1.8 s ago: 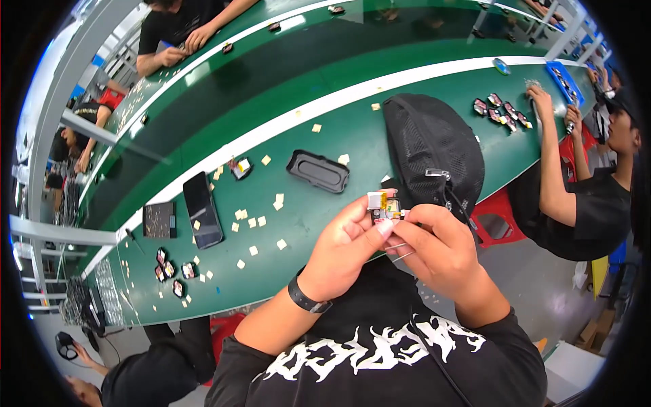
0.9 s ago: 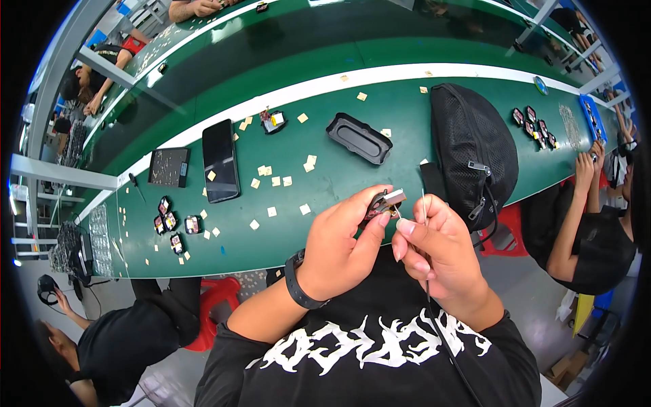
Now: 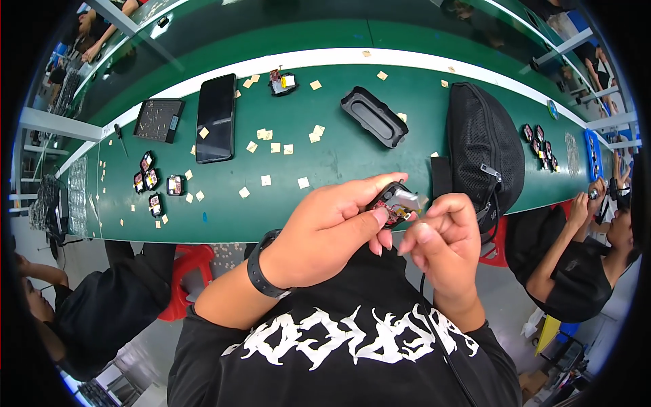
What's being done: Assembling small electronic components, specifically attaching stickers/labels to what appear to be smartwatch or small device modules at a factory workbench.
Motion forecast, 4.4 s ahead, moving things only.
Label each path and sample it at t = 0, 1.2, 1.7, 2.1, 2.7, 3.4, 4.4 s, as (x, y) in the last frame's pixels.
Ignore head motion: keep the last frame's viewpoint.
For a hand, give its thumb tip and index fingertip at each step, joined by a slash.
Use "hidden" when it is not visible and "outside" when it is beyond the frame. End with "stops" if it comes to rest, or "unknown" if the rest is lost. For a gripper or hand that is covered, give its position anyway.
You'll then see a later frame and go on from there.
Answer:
small black module with battery: (397, 203) (393, 224) (391, 229) (367, 210) (181, 207) (165, 215) (165, 215)
small black module with battery: hidden hidden hidden hidden (542, 134) (446, 228) (369, 210)
left hand: (382, 210)/(402, 178) (384, 228)/(405, 206) (376, 240)/(406, 210) (358, 219)/(372, 204) (181, 207)/(182, 204) (348, 226)/(369, 187) (355, 217)/(359, 199)
right hand: (421, 228)/(433, 215) (408, 240)/(422, 236) (398, 229)/(417, 222) (435, 218)/(438, 213) (521, 140)/(528, 133) (456, 250)/(459, 240) (402, 236)/(403, 230)

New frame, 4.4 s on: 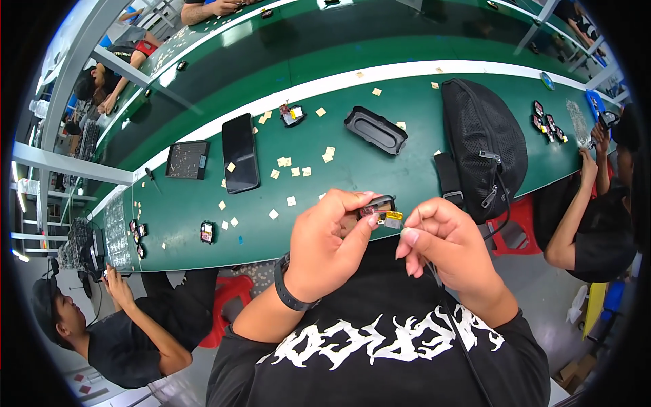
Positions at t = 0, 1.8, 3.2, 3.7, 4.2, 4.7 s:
small black module with battery: (379, 211) (399, 223) (213, 223) stops
small black module with battery: hidden hidden (523, 139) (430, 203) (420, 202) (426, 205)
left hand: (368, 218)/(369, 202) (383, 236)/(382, 225) (338, 217)/(331, 185) (433, 214)/(443, 176) (408, 210)/(426, 178) (408, 212)/(431, 183)
right hand: (411, 229)/(412, 224) (405, 224)/(416, 211) (522, 160)/(527, 152) (477, 219)/(467, 222) (438, 225)/(444, 220) (434, 219)/(450, 218)

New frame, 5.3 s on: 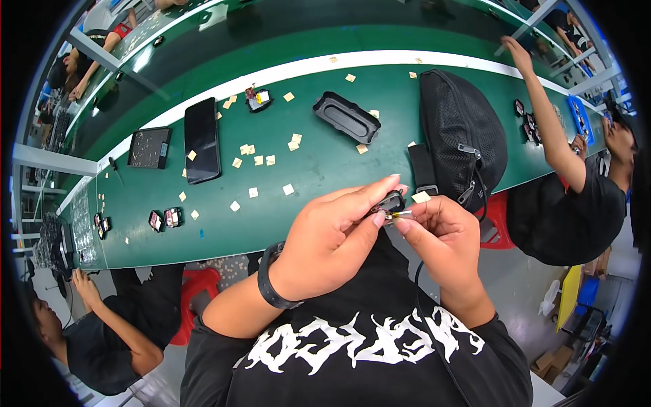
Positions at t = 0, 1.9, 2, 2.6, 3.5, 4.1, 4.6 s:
small black module with battery: (390, 207) (195, 218) (191, 219) (180, 218) (174, 221) stops
small black module with battery: hidden (526, 135) (526, 135) (529, 121) (246, 274) (293, 233) (344, 217)
left hand: (374, 217)/(399, 179) (198, 224)/(187, 205) (194, 226)/(183, 208) (184, 223)/(174, 210) (251, 285)/(258, 236) (289, 241)/(296, 206) (328, 226)/(339, 187)
right hand: (400, 222)/(405, 208) (523, 147)/(531, 140) (522, 146)/(528, 139) (531, 137)/(532, 132) (503, 259)/(482, 254) (358, 306)/(349, 290) (362, 233)/(367, 225)

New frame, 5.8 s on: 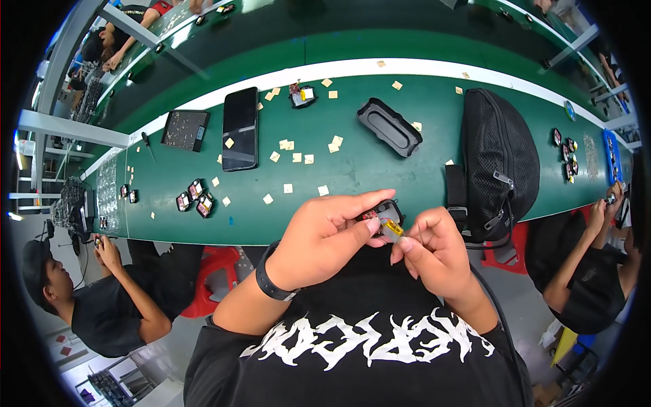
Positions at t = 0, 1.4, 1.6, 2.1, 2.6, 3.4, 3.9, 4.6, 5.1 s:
small black module with battery: (384, 219) (352, 217) (352, 216) (358, 220) (356, 217) (365, 231) (326, 222) hidden hidden
left hand: (373, 224)/(390, 196) (345, 222)/(363, 202) (345, 222)/(362, 203) (347, 231)/(364, 203) (347, 227)/(365, 195) (349, 241)/(373, 213) (319, 231)/(330, 205) (162, 166)/(150, 154) (545, 166)/(555, 151)
right hand: (402, 242)/(413, 231) (376, 239)/(372, 226) (369, 234)/(374, 224) (368, 224)/(384, 220) (374, 248)/(376, 236) (374, 251)/(364, 240) (366, 267)/(366, 257) (307, 265)/(303, 266) (392, 219)/(388, 221)

